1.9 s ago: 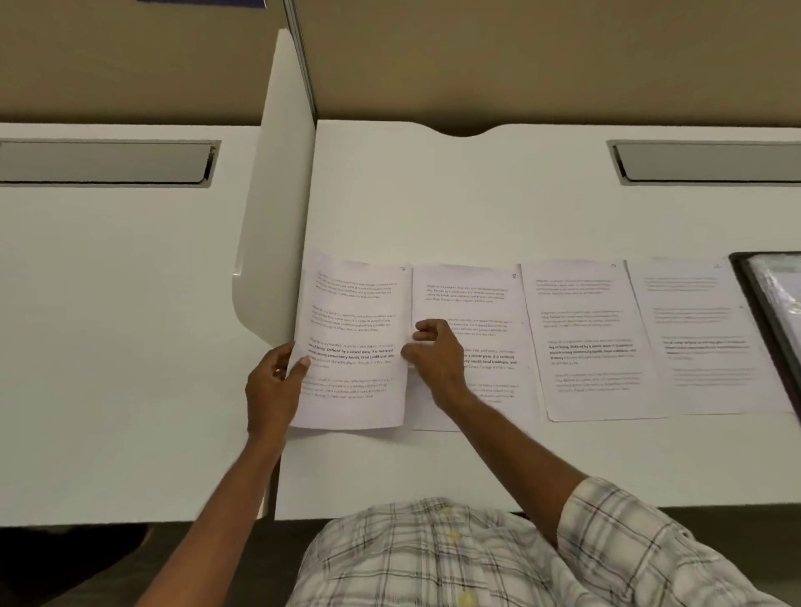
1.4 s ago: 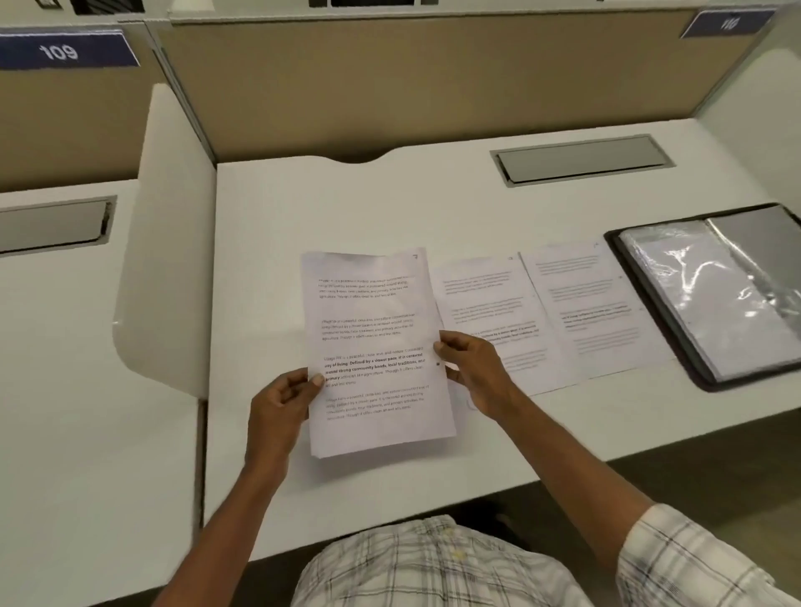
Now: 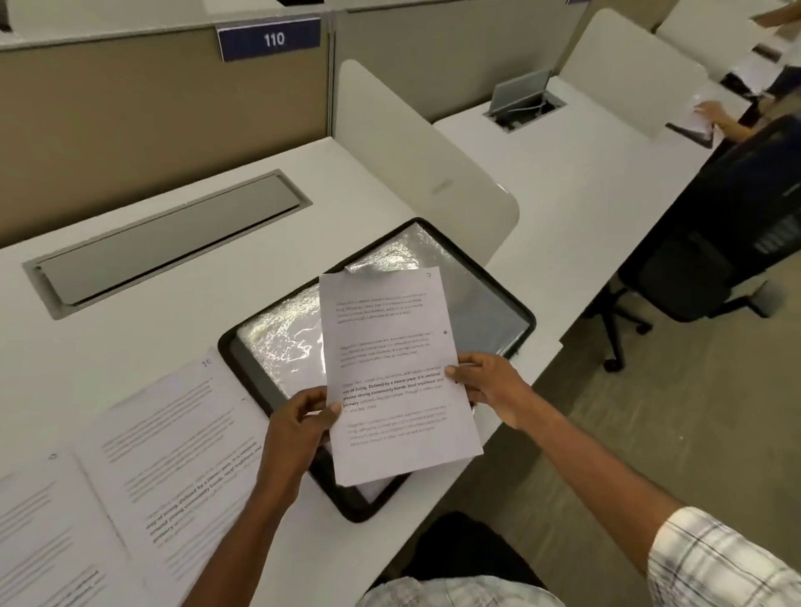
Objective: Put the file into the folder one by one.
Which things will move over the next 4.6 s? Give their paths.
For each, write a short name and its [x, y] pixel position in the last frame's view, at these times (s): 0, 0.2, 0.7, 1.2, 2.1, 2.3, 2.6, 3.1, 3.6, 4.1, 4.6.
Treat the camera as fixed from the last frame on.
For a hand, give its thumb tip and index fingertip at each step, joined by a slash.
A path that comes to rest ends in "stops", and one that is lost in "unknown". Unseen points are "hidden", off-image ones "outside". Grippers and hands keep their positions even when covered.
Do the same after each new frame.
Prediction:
printed paper sheet: [396, 373] [399, 341] [377, 239] [357, 159] [338, 160] [345, 179] [356, 182] [360, 181] [362, 188] [360, 199] [364, 213]
black folder with clear plastic sleeves: [376, 357] [376, 357] [376, 357] [376, 357] [403, 340] stops
left hand: [336, 407]/[335, 392] [347, 373]/[340, 361] [342, 297]/[338, 295] [394, 284]/[374, 266] [383, 253]/[381, 253] [383, 248]/[378, 246] [391, 250]/[363, 249] [369, 263]/[360, 260] [371, 268]/[341, 243] [354, 249]/[335, 247] [343, 237]/[322, 241]
right hand: [447, 370]/[444, 365] [440, 334]/[436, 331] [415, 233]/[407, 232] [387, 190]/[387, 185] [373, 191]/[368, 182] [380, 195]/[373, 188] [392, 189]/[385, 179] [394, 180]/[385, 173] [390, 182]/[385, 180] [395, 193]/[388, 190] [400, 204]/[395, 202]

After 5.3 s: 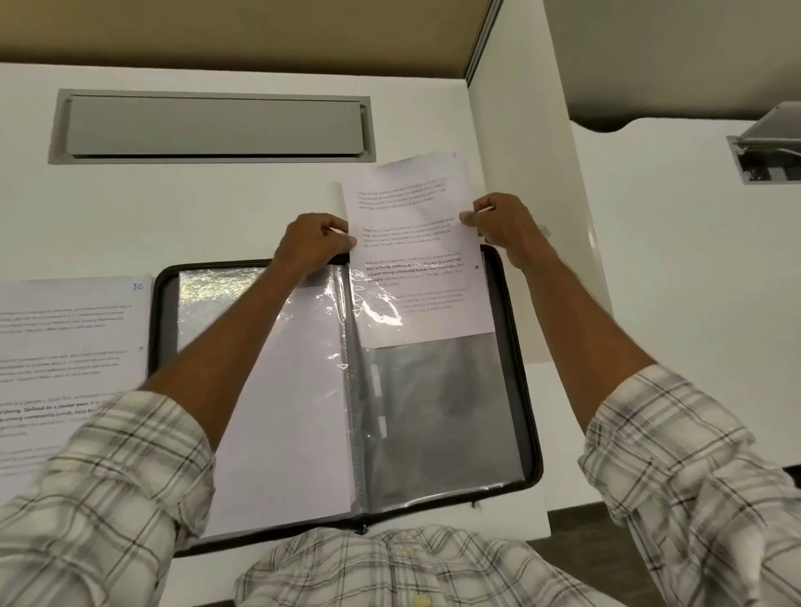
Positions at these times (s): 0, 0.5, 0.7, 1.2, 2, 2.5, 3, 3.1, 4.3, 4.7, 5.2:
printed paper sheet: [417, 250] [418, 273] [421, 289] [424, 326] [425, 345] [430, 378] [431, 379] [431, 376] [444, 379] [425, 377] [268, 408]
left hand: [355, 245]/[349, 235] [357, 228]/[348, 211] [360, 245]/[352, 224] [357, 245]/[366, 229] [394, 350]/[395, 318] [417, 415]/[409, 369] [436, 416]/[418, 363] [438, 417]/[419, 361] [417, 427]/[410, 373] [381, 405]/[380, 364] [220, 445]/[174, 379]
right hand: [463, 215]/[469, 211] [456, 217]/[464, 210] [466, 214]/[471, 204] [441, 214]/[435, 194] [397, 253]/[389, 251] [390, 294]/[389, 277] [404, 296]/[418, 278] [419, 292]/[432, 274] [457, 318]/[475, 300] [434, 332]/[433, 327] [275, 463]/[266, 421]

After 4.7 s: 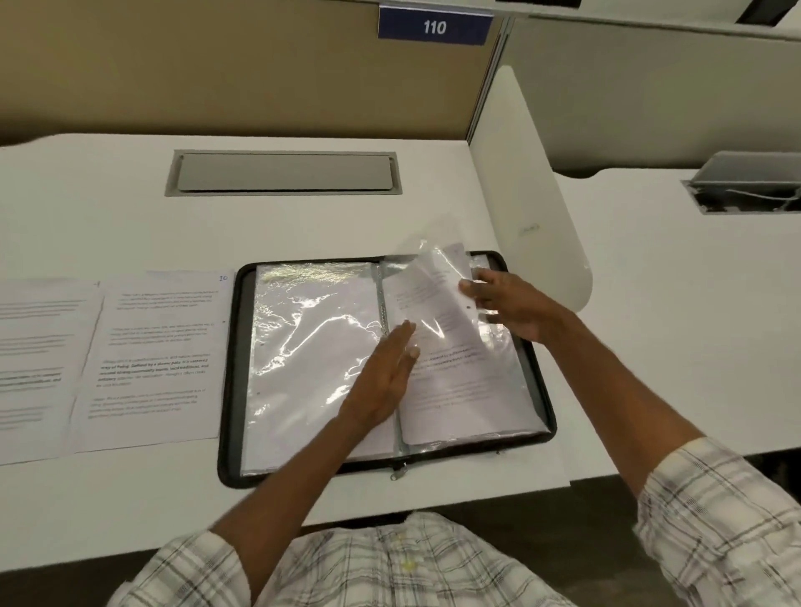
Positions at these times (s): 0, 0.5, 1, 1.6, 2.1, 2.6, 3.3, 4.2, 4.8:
printed paper sheet: [448, 347] [321, 365] [327, 367] [311, 378] stops
printed paper sheet: hidden outside outside outside outside outside outside outside [298, 418]
left hand: [417, 350]/[413, 326] [297, 367]/[265, 319] [297, 420]/[287, 377] [68, 427]/[55, 381] outside outside outside outside [219, 421]/[233, 397]
right hand: [457, 285]/[455, 287] [334, 392]/[326, 363] [321, 429]/[324, 385] [131, 444]/[154, 390] outside outside outside [65, 449]/[79, 423] [348, 442]/[360, 429]

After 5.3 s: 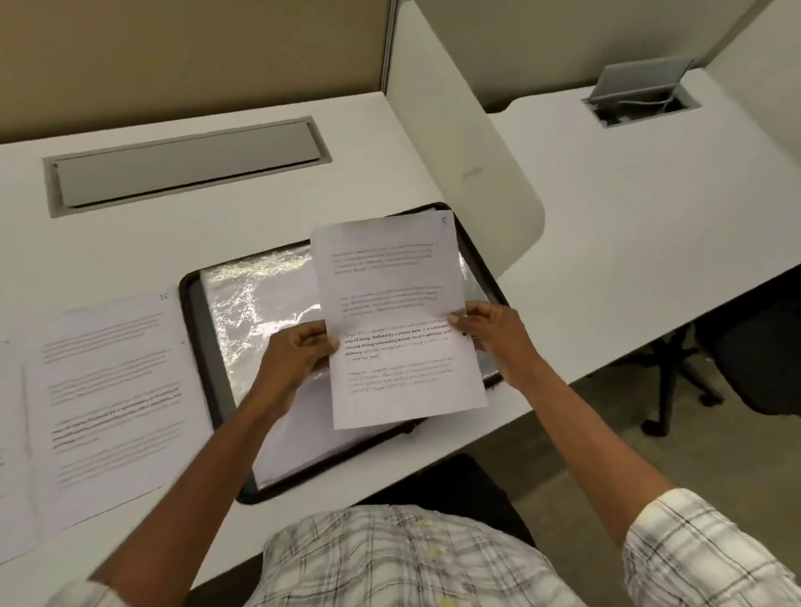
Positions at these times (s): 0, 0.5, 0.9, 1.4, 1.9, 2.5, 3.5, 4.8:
printed paper sheet: [396, 318] [403, 283] [395, 223] [367, 150] [358, 119] [359, 126] [372, 145] [379, 149]
black folder with clear plastic sleeves: [357, 344] [357, 344] [357, 344] [357, 344] [369, 342] [372, 336] [370, 338] [375, 332]
left hand: [338, 345]/[340, 327] [355, 317]/[350, 305] [346, 305]/[346, 298] [390, 267]/[378, 247] [383, 261]/[373, 238] [385, 246]/[383, 242] [367, 240]/[351, 236] [359, 234]/[331, 195]
right hand: [450, 320]/[450, 312] [444, 271]/[437, 266] [432, 221]/[432, 215] [404, 169]/[403, 163] [392, 156]/[393, 148] [392, 154]/[393, 147] [409, 154]/[408, 147] [417, 158]/[415, 157]

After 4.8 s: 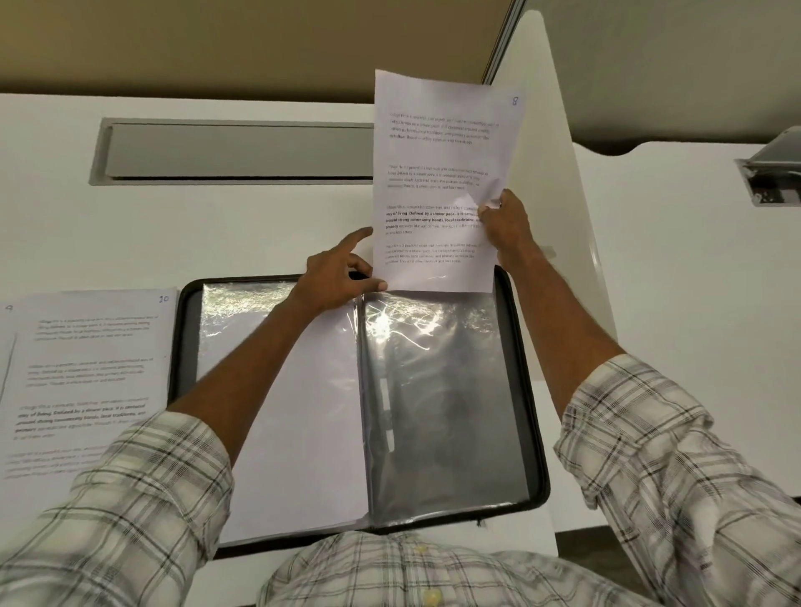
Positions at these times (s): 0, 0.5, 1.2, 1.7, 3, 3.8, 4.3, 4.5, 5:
printed paper sheet: [442, 188] [437, 193] [426, 213] [418, 248] [432, 314] [437, 355] [444, 396] stops
left hand: [385, 286]/[369, 230] [393, 259]/[392, 247] [373, 241]/[358, 230] [366, 246]/[357, 236] [374, 259]/[374, 244] [442, 429]/[430, 380] [451, 430]/[436, 378] stops
right hand: [484, 209]/[484, 205] [492, 211]/[491, 206] [474, 228]/[469, 226] [481, 227]/[472, 222] [428, 220]/[417, 211] [412, 270]/[404, 268] [418, 303]/[408, 299] [416, 278]/[424, 288] [463, 315]/[465, 278]

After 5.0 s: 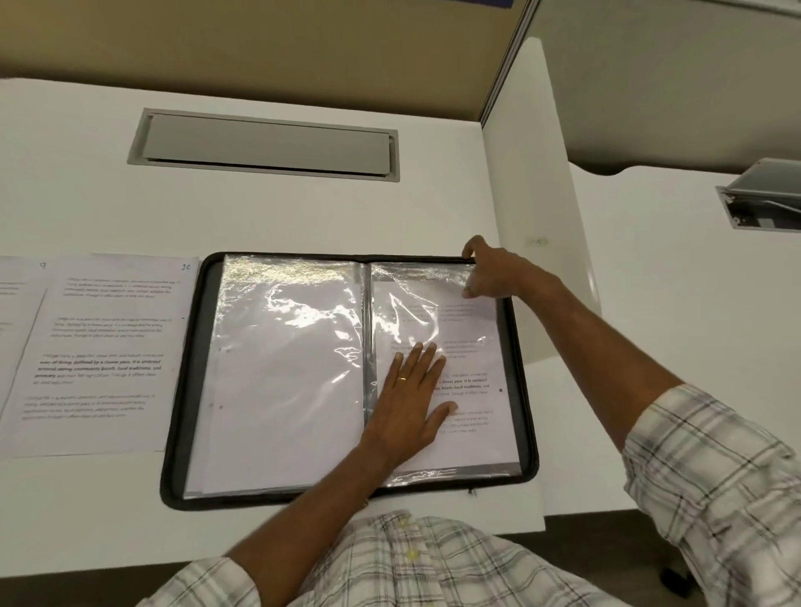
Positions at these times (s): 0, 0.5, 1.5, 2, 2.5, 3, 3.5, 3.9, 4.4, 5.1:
printed paper sheet: [442, 375] [389, 387] [286, 391] [260, 389] stops
printed paper sheet: [18, 319] [18, 319] [18, 319] [18, 319] [87, 346] [84, 350] [101, 344] [220, 358] [356, 370] [416, 270]
left hand: [450, 397]/[438, 354] [357, 333]/[354, 297] [257, 441]/[238, 395] [107, 418]/[96, 369] outside outside outside [8, 389]/[25, 361] [260, 414]/[269, 390] [332, 295]/[335, 287]
right hand: [463, 297]/[466, 264] [375, 231]/[370, 222] [288, 434]/[300, 382] [136, 416]/[160, 366] outside outside outside/[8, 368] [170, 421]/[177, 407] [403, 444]/[404, 433] [474, 291]/[473, 286]

